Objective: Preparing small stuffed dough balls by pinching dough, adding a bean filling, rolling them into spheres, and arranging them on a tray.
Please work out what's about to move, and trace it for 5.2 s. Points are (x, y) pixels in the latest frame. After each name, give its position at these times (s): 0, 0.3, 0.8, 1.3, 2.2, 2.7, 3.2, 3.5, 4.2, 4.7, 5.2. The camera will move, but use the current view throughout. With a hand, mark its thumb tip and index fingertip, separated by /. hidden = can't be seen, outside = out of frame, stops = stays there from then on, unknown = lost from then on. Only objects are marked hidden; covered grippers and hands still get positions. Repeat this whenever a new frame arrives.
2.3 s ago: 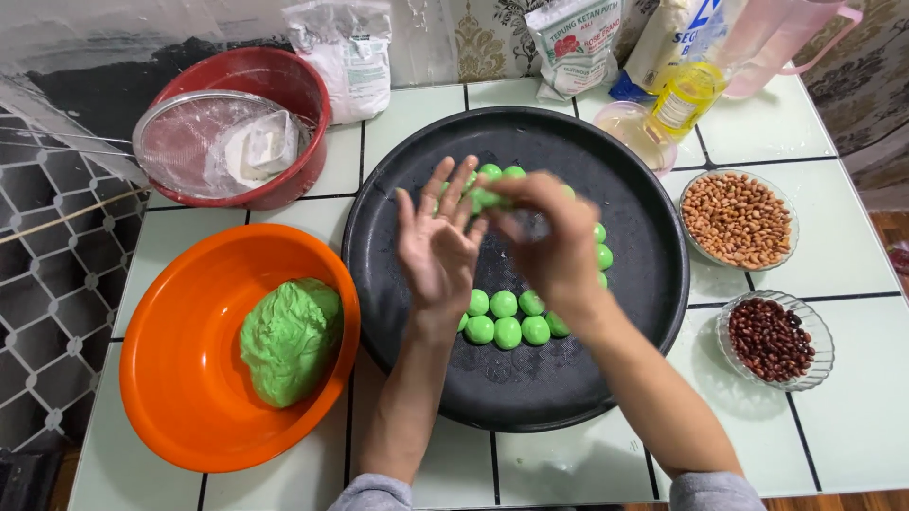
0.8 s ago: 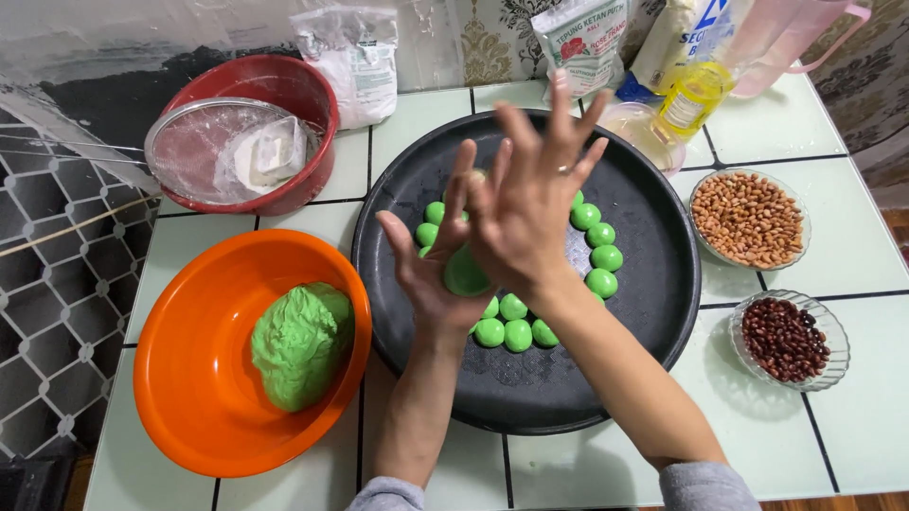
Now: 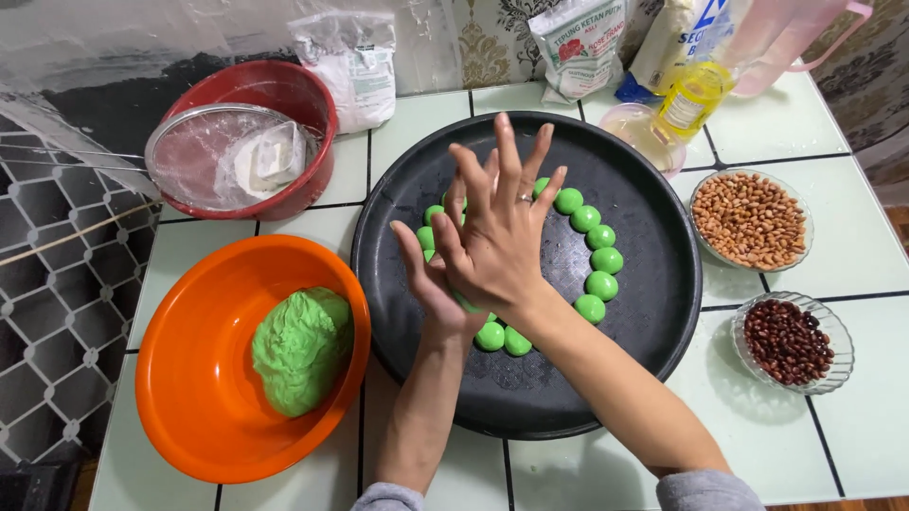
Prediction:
small piece of green dough: (469, 294) (474, 274) (458, 267) (468, 271) (469, 284) (471, 287) (469, 277) (450, 271) (454, 267) (461, 263) (484, 273)
left hand: (397, 222)/(468, 158) (386, 214)/(459, 153) (374, 208)/(440, 150) (393, 198)/(475, 158) (386, 221)/(470, 162) (383, 225)/(460, 157) (380, 220)/(452, 152) (367, 210)/(434, 153) (379, 204)/(443, 157) (393, 201)/(454, 159) (434, 205)/(494, 172)
right hand: (480, 179)/(481, 131) (484, 190)/(480, 146) (462, 266)/(464, 251) (481, 263)/(471, 225) (456, 200)/(482, 134) (456, 169)/(486, 103) (553, 154)/(551, 123) (742, 235)/(733, 230) (745, 236)/(724, 227) (740, 210)/(735, 195) (506, 283)/(481, 275)

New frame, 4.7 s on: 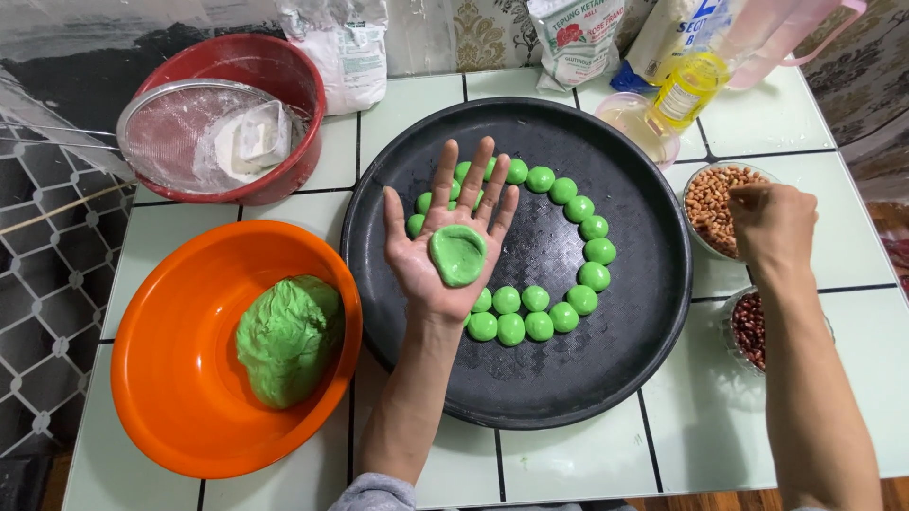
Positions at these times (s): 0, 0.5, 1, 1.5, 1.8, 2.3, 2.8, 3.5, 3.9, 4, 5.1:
small piece of green dough: (457, 254) (481, 265) (474, 264) (471, 266) (467, 265) (469, 267) (465, 263) (466, 256) (464, 260) stops
left hand: (388, 189)/(452, 146) (429, 194)/(492, 162) (420, 194)/(485, 159) (411, 193)/(475, 158) (411, 193)/(473, 158) (412, 194)/(474, 158) (404, 192)/(468, 154) (407, 195)/(474, 155) (415, 194)/(480, 158) (414, 194)/(479, 159) (425, 199)/(490, 162)
right hand: (729, 205)/(724, 190) (503, 276)/(477, 267) (506, 276)/(475, 267) (506, 257)/(475, 255) (502, 266)/(471, 270) (490, 262)/(465, 261) (469, 315)/(465, 273) (469, 263)/(461, 234) (474, 258)/(482, 251) (477, 254)/(481, 255) (486, 262)/(475, 248)

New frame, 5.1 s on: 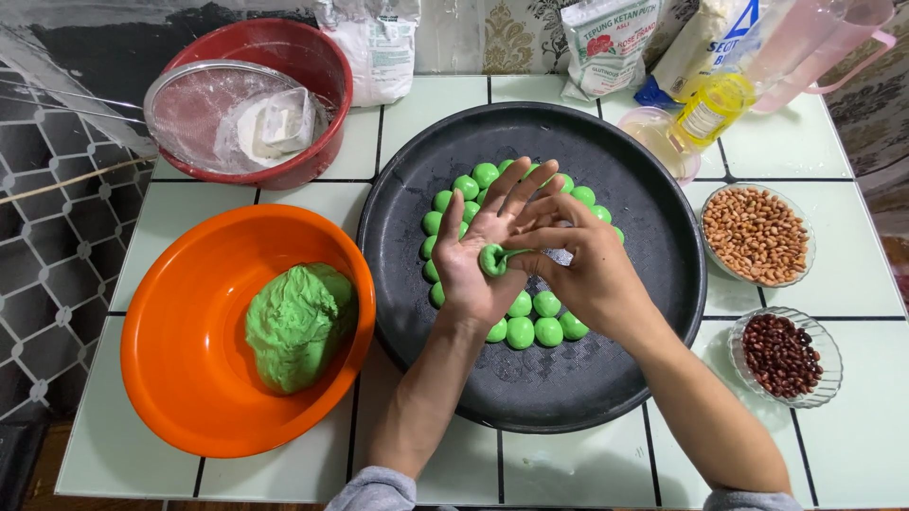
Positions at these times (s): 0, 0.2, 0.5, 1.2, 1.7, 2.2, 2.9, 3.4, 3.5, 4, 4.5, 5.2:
small piece of green dough: (494, 260) (489, 259) (481, 258) (492, 253) (497, 259) (496, 253) (491, 256) (487, 262) (482, 261) (480, 262) (475, 255) (476, 267)
left hand: (458, 192)/(525, 161) (451, 187)/(514, 161) (444, 186)/(501, 166) (450, 207)/(493, 168) (439, 233)/(501, 158) (404, 209)/(482, 153) (396, 192)/(484, 154) (404, 183)/(482, 156) (404, 182)/(480, 157) (411, 180)/(492, 160) stops
right hand: (511, 260)/(503, 245) (513, 260)/(506, 249) (511, 270)/(492, 263) (508, 261)/(501, 255) (509, 260)/(496, 245) (512, 252)/(493, 242) (504, 250)/(496, 239) (503, 256)/(482, 242) (499, 266)/(474, 248) (487, 277)/(488, 265) (485, 263)/(477, 252) (494, 279)/(473, 259)

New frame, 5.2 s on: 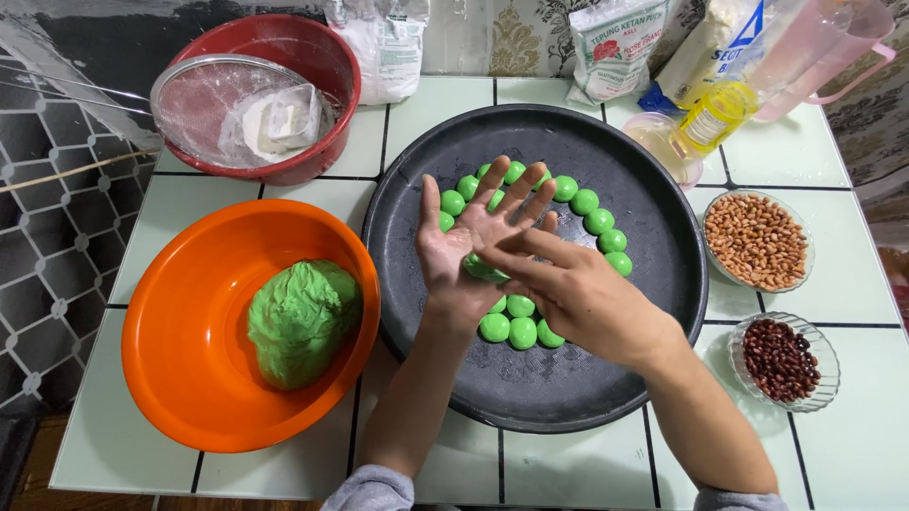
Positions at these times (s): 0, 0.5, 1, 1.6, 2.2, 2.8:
left hand: (421, 182)/(503, 161) (441, 174)/(538, 164) (433, 182)/(516, 167) (420, 194)/(490, 166) (402, 191)/(486, 164) (404, 190)/(481, 164)
right hand: (503, 278)/(482, 258) (500, 311)/(486, 250) (499, 311)/(482, 235) (495, 278)/(488, 251) (490, 275)/(484, 245) (489, 263)/(473, 232)

